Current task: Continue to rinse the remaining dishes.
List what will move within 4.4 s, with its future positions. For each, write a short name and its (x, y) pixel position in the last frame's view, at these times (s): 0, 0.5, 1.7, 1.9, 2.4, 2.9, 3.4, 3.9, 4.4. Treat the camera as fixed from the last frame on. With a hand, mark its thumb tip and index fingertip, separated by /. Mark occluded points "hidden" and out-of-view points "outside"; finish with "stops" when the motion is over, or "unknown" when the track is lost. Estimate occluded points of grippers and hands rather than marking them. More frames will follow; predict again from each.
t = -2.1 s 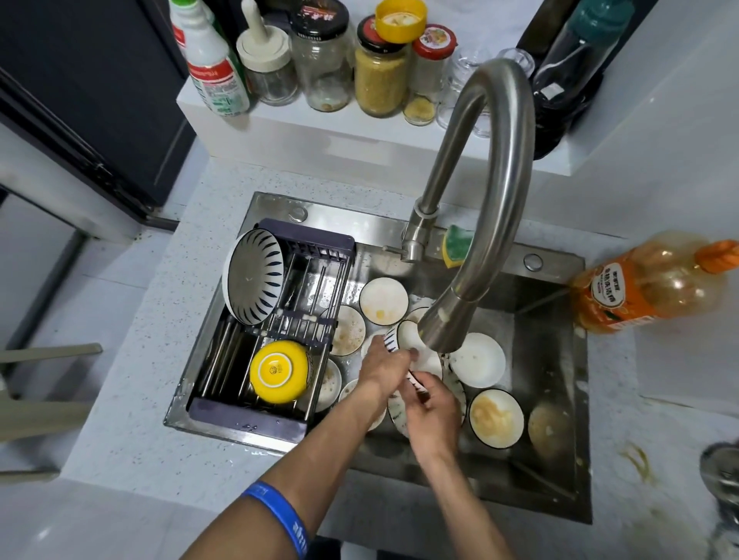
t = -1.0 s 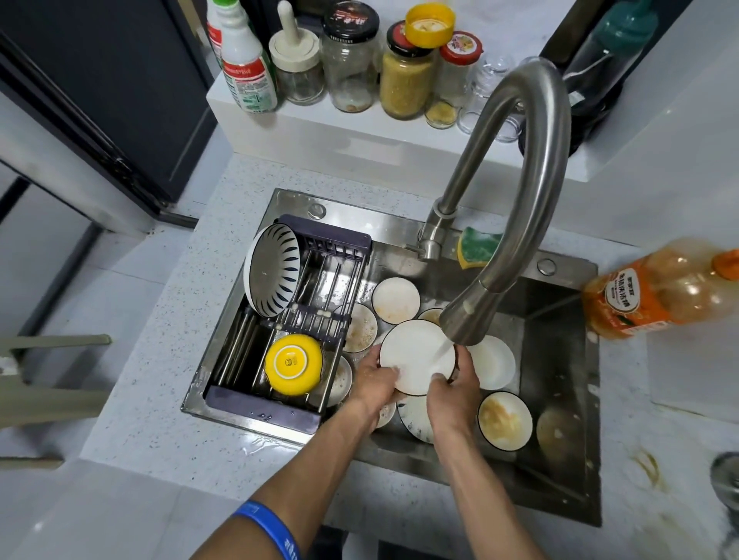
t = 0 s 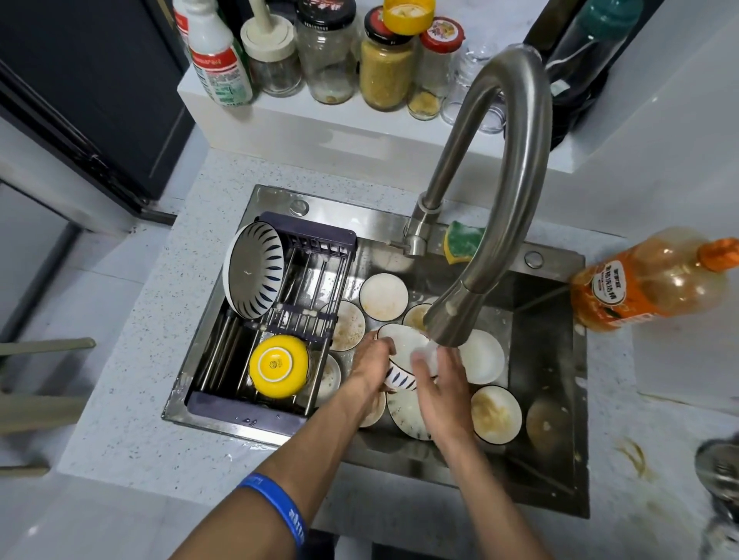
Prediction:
small white bowl with dark blue stripes: (405, 357) (436, 371) (319, 341) (287, 359) (286, 358) (275, 365) stops
small white bowl with blue motif: (369, 406) (369, 406) (369, 406) (369, 406) (369, 406) (362, 400) (368, 389) (402, 355) (412, 350)
left hand: (390, 350)/(393, 343) (443, 339)/(435, 335) (337, 358)/(293, 312) (311, 383)/(272, 333) (311, 383)/(273, 329) (355, 366)/(368, 358) (347, 381)/(360, 374) (382, 355)/(388, 345) (382, 354)/(387, 351)
right hand: (416, 358)/(420, 338) (435, 357)/(431, 354) (368, 335)/(348, 345) (394, 371)/(384, 379) (396, 396)/(392, 398) (380, 416)/(372, 409) (381, 397)/(382, 397) (401, 371)/(398, 371) (409, 377)/(409, 370)

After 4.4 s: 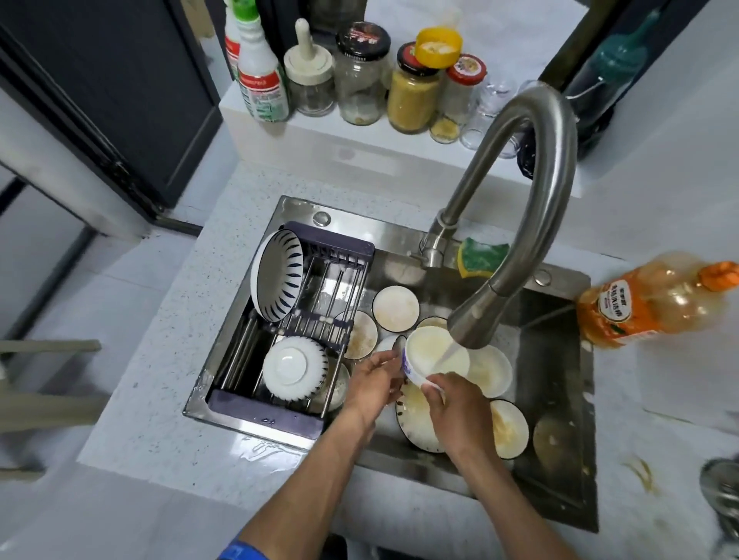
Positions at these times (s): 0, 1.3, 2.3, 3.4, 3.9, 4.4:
small white bowl with blue motif: (434, 356) (435, 362) (432, 368) (425, 363) (438, 363) (450, 362)
left hand: (401, 361)/(407, 358) (435, 363)/(430, 341) (427, 335)/(425, 347) (397, 350)/(407, 350) (415, 372)/(417, 366) (438, 364)/(437, 355)
right hand: (427, 384)/(426, 379) (431, 375)/(429, 372) (451, 370)/(430, 376) (422, 400)/(429, 400) (434, 419)/(439, 407) (436, 407)/(439, 398)

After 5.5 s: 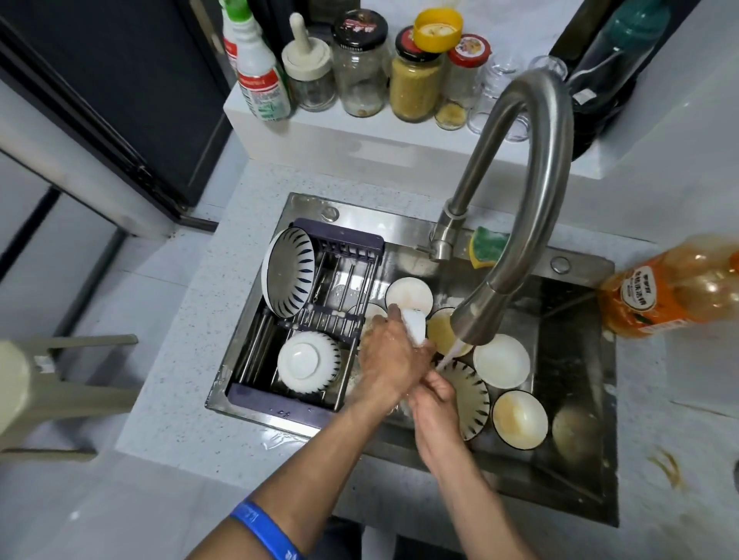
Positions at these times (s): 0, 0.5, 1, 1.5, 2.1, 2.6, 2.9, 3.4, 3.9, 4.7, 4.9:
small white bowl with blue motif: (411, 329) (387, 313) (352, 276) (353, 281) (357, 279) (357, 280) (356, 283) stops
white plate with blue petal rim: (457, 401) (457, 401) (457, 401) (457, 401) (457, 401) (457, 401) (457, 401) (448, 396) (445, 385) (430, 359) (444, 361)
left hand: (435, 343)/(407, 312) (360, 327)/(362, 302) (336, 291)/(339, 258) (344, 282)/(336, 256) (372, 289)/(354, 255) (380, 297)/(351, 255) (383, 302)/(349, 261) (415, 394)/(412, 386) (410, 390)/(409, 382) (396, 335)/(393, 333) (403, 364)/(413, 351)
right hand: (400, 377)/(397, 360) (377, 344)/(369, 333) (398, 412)/(398, 392) (407, 405)/(406, 385) (409, 417)/(410, 394) (413, 413)/(412, 398) (413, 411)/(412, 402) (464, 424)/(467, 428) (467, 421)/(463, 419) (460, 380)/(461, 366) (481, 392)/(483, 368)

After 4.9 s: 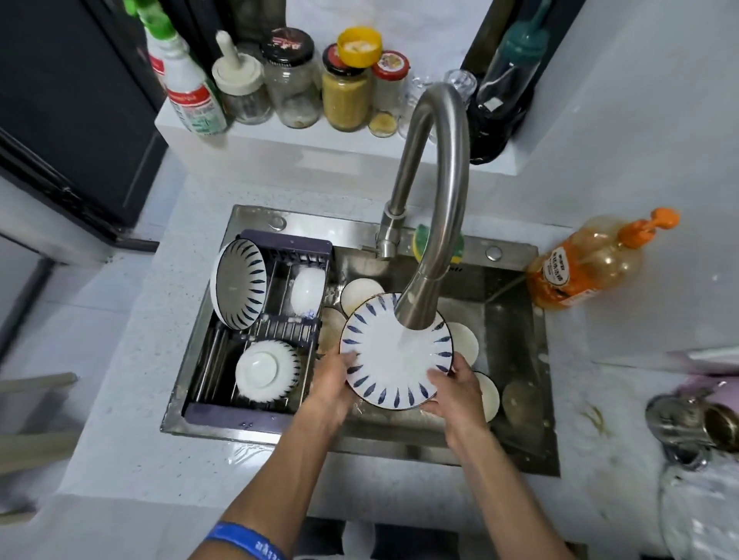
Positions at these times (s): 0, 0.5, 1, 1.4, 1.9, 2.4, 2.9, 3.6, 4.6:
white plate with blue petal rim: (396, 351) (398, 338) (406, 350) (404, 346) (394, 343) (395, 347) (401, 346) (383, 351) (370, 341)
left hand: (359, 360)/(367, 346) (364, 333)/(373, 327) (376, 350)/(379, 350) (364, 327)/(378, 336) (362, 344)/(371, 341) (360, 342)/(372, 341) (360, 329)/(370, 330) (389, 381)/(401, 345) (381, 338)/(372, 324)
right hand: (431, 374)/(430, 352) (416, 373)/(420, 352) (449, 358)/(438, 341) (429, 378)/(434, 358) (427, 342)/(423, 330) (427, 350)/(420, 342) (424, 356)/(416, 350) (385, 339)/(379, 340) (397, 343)/(387, 355)

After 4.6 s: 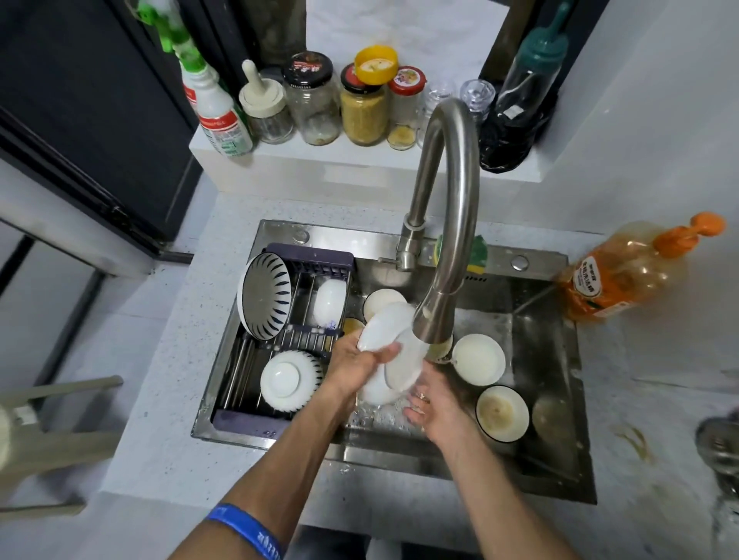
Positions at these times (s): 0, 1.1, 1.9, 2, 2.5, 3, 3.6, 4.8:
white plate with blue petal rim: (390, 353) (422, 346) (421, 339) (430, 338) (438, 347) (438, 342) (398, 351) (402, 347)
left hand: (401, 351)/(392, 336) (384, 343)/(385, 330) (398, 349)/(390, 344) (395, 350)/(398, 342) (402, 353)/(409, 348) (408, 344)/(399, 335) (374, 347)/(368, 332) (400, 343)/(396, 330)
right hand: (418, 356)/(408, 368) (431, 362)/(435, 352) (435, 371)/(439, 358) (446, 362)/(446, 352) (461, 364)/(459, 356) (465, 364)/(467, 340) (413, 383)/(419, 349) (428, 372)/(426, 373)

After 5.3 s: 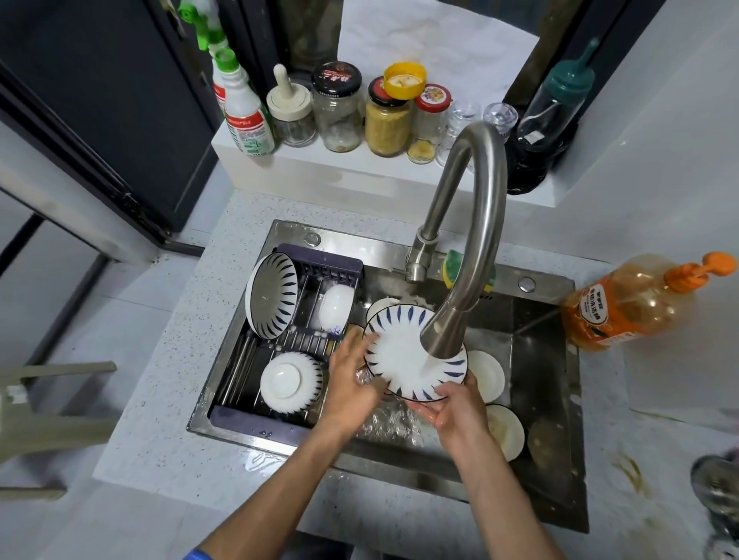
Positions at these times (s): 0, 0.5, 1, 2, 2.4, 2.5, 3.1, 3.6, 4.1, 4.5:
white plate with blue petal rim: (415, 352) (409, 363) (381, 337) (295, 293) (283, 291) stops
small white bowl with food residue: (332, 393) (332, 393) (332, 393) (332, 393) (332, 393) (332, 393) (332, 393) (361, 387) (401, 379) (408, 351)
left hand: (384, 376)/(378, 341) (385, 382)/(379, 366) (345, 375)/(353, 331) (275, 312)/(271, 285) (276, 312)/(270, 279) (277, 318)/(272, 289) (380, 404)/(386, 394) (336, 361)/(347, 353) (354, 381)/(362, 373) (356, 375)/(366, 370)
right hand: (435, 397)/(444, 362) (440, 389)/(443, 360) (415, 402)/(417, 391) (408, 412)/(409, 401) (406, 411)/(406, 401) (405, 411)/(405, 401) (398, 411)/(395, 402) (345, 414)/(341, 414) (401, 402)/(405, 404) (407, 370)/(409, 372)

